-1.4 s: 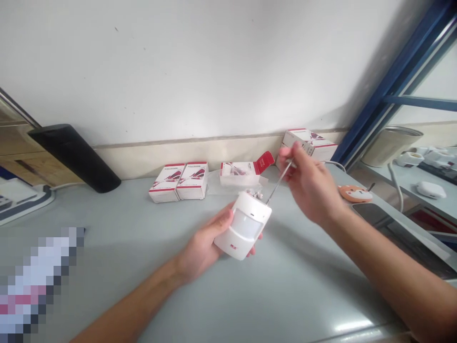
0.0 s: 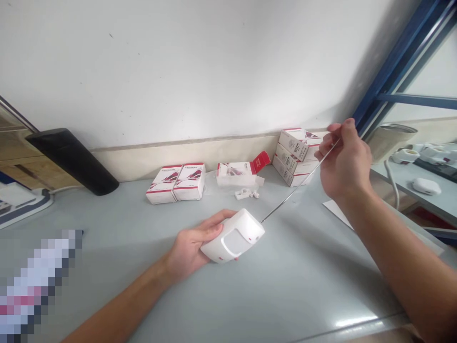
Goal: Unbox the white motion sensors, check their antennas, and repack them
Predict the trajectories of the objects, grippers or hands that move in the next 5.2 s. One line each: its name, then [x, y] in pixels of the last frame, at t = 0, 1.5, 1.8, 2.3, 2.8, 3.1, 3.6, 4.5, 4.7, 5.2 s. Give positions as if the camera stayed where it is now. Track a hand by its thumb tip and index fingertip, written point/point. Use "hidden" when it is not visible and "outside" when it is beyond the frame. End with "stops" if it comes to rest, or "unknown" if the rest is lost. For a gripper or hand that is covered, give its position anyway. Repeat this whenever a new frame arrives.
white motion sensor with antenna: [233, 237] [217, 225] [215, 216] [190, 198] [202, 207] [199, 206] [211, 216] [231, 211] [233, 205] [230, 203]
clear plastic bag: [235, 181] [235, 181] [235, 181] [234, 182] [244, 169] [246, 177] [243, 177] [237, 180] [233, 179] [228, 194]
left hand: [225, 223]/[242, 217] [211, 207]/[232, 214] [209, 202]/[227, 207] [184, 193]/[193, 183] [195, 196]/[211, 194] [191, 197]/[209, 194] [205, 201]/[224, 206] [227, 211]/[236, 200] [230, 214]/[234, 202] [232, 221]/[231, 206]
right hand: [348, 114]/[327, 131] [242, 197]/[223, 199] [253, 183]/[244, 178] [265, 173]/[262, 172] [278, 162]/[276, 162] [276, 162]/[275, 164] [275, 160]/[274, 163] [232, 207]/[231, 198] [233, 210]/[231, 197] [231, 230]/[228, 206]

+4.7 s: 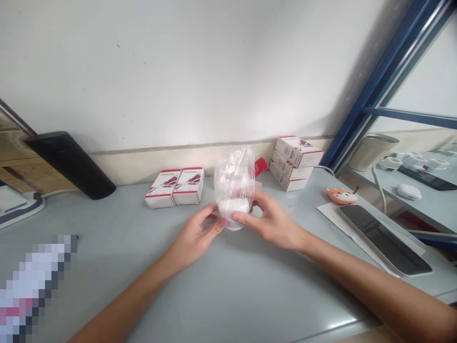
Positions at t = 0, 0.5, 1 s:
clear plastic bag: [234, 185] [229, 199] [227, 208]
left hand: [230, 219]/[233, 207] [231, 226]/[230, 211] [234, 236]/[230, 211]
right hand: [233, 215]/[231, 203] [231, 234]/[228, 212] [234, 236]/[228, 221]

